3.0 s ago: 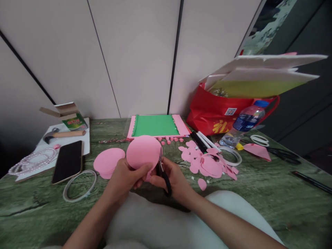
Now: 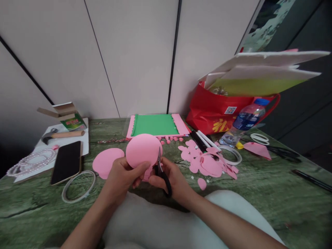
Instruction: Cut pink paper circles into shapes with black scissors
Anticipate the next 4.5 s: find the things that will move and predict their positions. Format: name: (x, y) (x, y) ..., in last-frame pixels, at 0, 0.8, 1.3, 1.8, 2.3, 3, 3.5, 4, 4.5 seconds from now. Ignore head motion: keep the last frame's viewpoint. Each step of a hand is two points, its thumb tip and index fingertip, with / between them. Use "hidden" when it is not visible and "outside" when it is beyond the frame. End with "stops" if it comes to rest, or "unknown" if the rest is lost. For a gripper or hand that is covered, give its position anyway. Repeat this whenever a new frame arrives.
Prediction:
left hand: (151, 163)/(144, 177) (150, 163)/(142, 176) (148, 160)/(147, 168) (149, 160)/(148, 169) (152, 167)/(149, 176) (150, 163)/(144, 175) (152, 164)/(146, 178) (152, 166)/(144, 176) (149, 161)/(143, 172)
right hand: (147, 181)/(153, 169) (149, 181)/(154, 171) (148, 182)/(153, 175) (147, 185)/(152, 177) (147, 182)/(152, 167) (147, 184)/(155, 171) (147, 186)/(154, 170) (148, 184)/(157, 163) (148, 181)/(157, 166)

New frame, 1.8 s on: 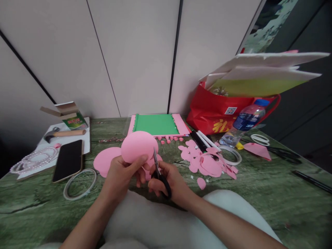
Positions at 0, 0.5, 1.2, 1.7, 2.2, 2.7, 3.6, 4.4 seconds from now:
left hand: (149, 159)/(148, 168) (152, 166)/(149, 175) (150, 163)/(144, 174) (152, 163)/(146, 177) (152, 165)/(144, 175) (149, 160)/(143, 171) (151, 164)/(142, 173) (146, 158)/(141, 168)
right hand: (147, 183)/(152, 176) (147, 181)/(152, 167) (147, 182)/(154, 170) (146, 184)/(154, 169) (147, 183)/(157, 163) (148, 180)/(157, 165) (147, 183)/(156, 162) (148, 179)/(154, 163)

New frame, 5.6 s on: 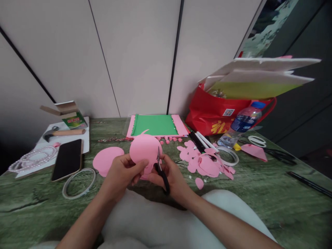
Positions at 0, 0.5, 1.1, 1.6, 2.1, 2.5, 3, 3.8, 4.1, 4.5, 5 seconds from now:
left hand: (151, 162)/(142, 171) (149, 161)/(141, 169) (150, 161)/(142, 171) (149, 162)/(142, 170) (145, 157)/(138, 167) (148, 158)/(144, 165) (151, 165)/(145, 173) (148, 162)/(142, 171) (149, 161)/(143, 171) (149, 163)/(141, 173) (147, 160)/(139, 172)

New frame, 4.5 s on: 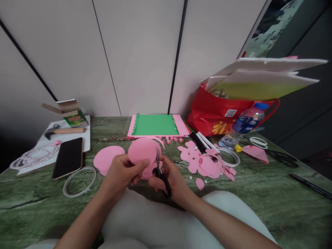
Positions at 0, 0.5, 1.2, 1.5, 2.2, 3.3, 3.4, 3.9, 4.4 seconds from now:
right hand: (147, 183)/(152, 164) (147, 183)/(152, 164) (147, 184)/(152, 165) (146, 183)/(152, 165) (147, 185)/(153, 160) (146, 184)/(153, 161) (146, 185)/(152, 162) (146, 186)/(152, 171) (146, 182)/(152, 173)

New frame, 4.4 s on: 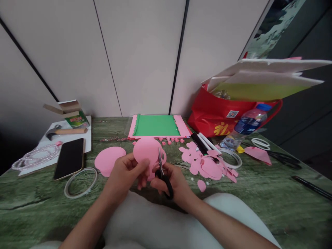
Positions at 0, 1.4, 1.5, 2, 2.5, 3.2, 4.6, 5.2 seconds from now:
right hand: (148, 184)/(154, 174) (148, 183)/(154, 168) (148, 184)/(154, 170) (148, 189)/(154, 166) stops

